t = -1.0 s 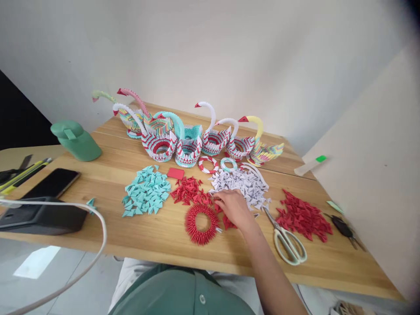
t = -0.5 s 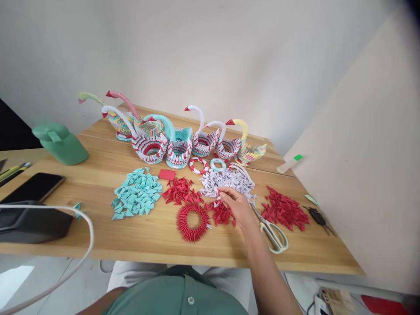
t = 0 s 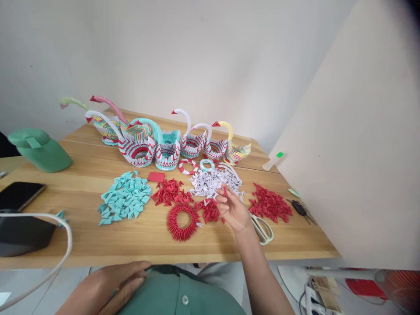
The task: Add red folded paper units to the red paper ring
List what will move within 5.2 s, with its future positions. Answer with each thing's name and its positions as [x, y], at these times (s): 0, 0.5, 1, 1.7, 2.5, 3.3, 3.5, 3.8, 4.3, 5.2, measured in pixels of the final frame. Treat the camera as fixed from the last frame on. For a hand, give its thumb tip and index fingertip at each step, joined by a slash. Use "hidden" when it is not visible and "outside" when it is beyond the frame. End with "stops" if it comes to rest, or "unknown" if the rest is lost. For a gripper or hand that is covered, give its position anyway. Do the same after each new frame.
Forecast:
red folded paper unit: hidden hidden hidden hidden hidden [212, 189] [214, 189] [209, 209] hidden hidden
right hand: [224, 192]/[222, 187] [215, 208]/[213, 206] [217, 213]/[213, 211] [199, 204]/[193, 201] [186, 191]/[185, 193] [212, 189]/[209, 192] [213, 189]/[209, 192] [209, 208]/[209, 211] [187, 198]/[183, 196] [211, 202]/[210, 198]

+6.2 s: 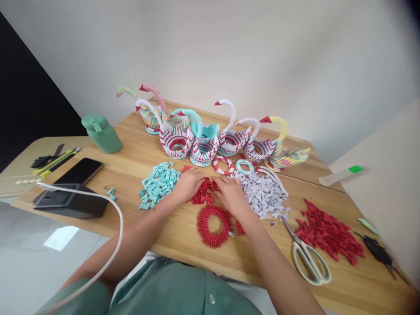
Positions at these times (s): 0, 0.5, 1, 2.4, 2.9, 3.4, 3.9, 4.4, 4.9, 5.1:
red folded paper unit: hidden hidden hidden [256, 242] [264, 268] [263, 280] [254, 273] [240, 280] [249, 257] [246, 255]
left hand: [204, 178]/[209, 179] [200, 177]/[209, 178] [204, 177]/[203, 174] [238, 270]/[252, 280] [268, 273]/[261, 269] [270, 277]/[253, 281] [251, 273]/[240, 278] [239, 276]/[229, 285] [226, 202]/[222, 201] [224, 202]/[221, 201]
right hand: [217, 191]/[211, 181] [219, 188]/[214, 187] [267, 227]/[263, 221] [261, 245]/[253, 245] [269, 270]/[262, 266] [267, 287]/[258, 269] [257, 274]/[250, 274] [243, 280]/[237, 283] [251, 260]/[247, 262] [251, 257]/[247, 259]

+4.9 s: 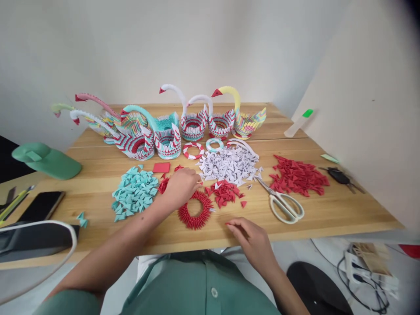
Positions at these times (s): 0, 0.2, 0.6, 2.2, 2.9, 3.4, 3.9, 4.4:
red folded paper unit: [228, 224] [227, 223] [228, 224] [215, 228] [216, 227] [213, 227] [209, 225] [210, 225]
right hand: [230, 226]/[229, 229] [231, 224]/[229, 227] [231, 224]/[229, 226] [219, 229]/[217, 230] [220, 229]/[217, 229] [218, 229]/[215, 229] stops

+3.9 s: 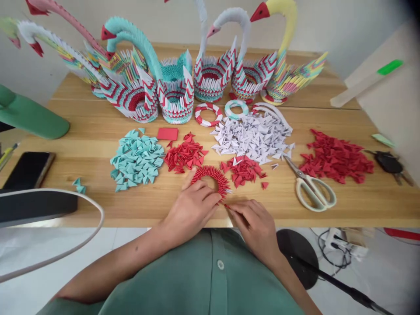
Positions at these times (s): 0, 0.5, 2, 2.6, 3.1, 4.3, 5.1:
right hand: [231, 211]/[228, 209] [232, 212]/[229, 210] [228, 210]/[226, 209] [228, 211]/[224, 211] [225, 213]/[222, 213] [225, 208]/[222, 209] [226, 204]/[225, 210]

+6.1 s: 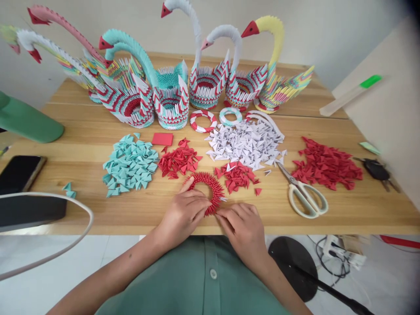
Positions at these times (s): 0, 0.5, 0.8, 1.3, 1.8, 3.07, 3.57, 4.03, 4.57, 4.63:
red folded paper unit: [258, 191] [258, 191] [258, 191] [258, 195] [256, 210] [235, 221] [227, 228] [234, 220] [240, 236] [237, 235]
left hand: [206, 204]/[213, 208] [206, 203]/[213, 210] [209, 206]/[215, 211] [210, 209]/[215, 211] [206, 206]/[214, 208] [230, 217]/[227, 225] [228, 223]/[228, 228] unknown
right hand: [219, 213]/[218, 215] [218, 213]/[216, 215] [251, 210]/[244, 205] [256, 195]/[259, 195] [251, 206]/[257, 211] [243, 226]/[238, 226] [243, 222]/[241, 219] [237, 221]/[235, 224] [240, 237]/[240, 238] [237, 237]/[237, 235]

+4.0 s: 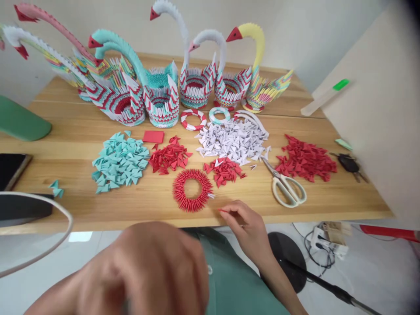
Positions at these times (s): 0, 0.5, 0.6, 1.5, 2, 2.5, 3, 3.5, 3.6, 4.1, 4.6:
red folded paper unit: [222, 211] [226, 223] [223, 223] [213, 209] [213, 208] [213, 208] [214, 207] [211, 204] [211, 203] [211, 206] [213, 207]
right hand: [223, 210]/[222, 214] [224, 223]/[225, 224] [222, 224]/[223, 222] [217, 210]/[217, 212] [216, 209]/[217, 212] [217, 209]/[217, 212] [218, 210]/[217, 211] [216, 208]/[214, 208] [216, 207]/[213, 207] [216, 208]/[213, 211] [216, 209]/[214, 211]

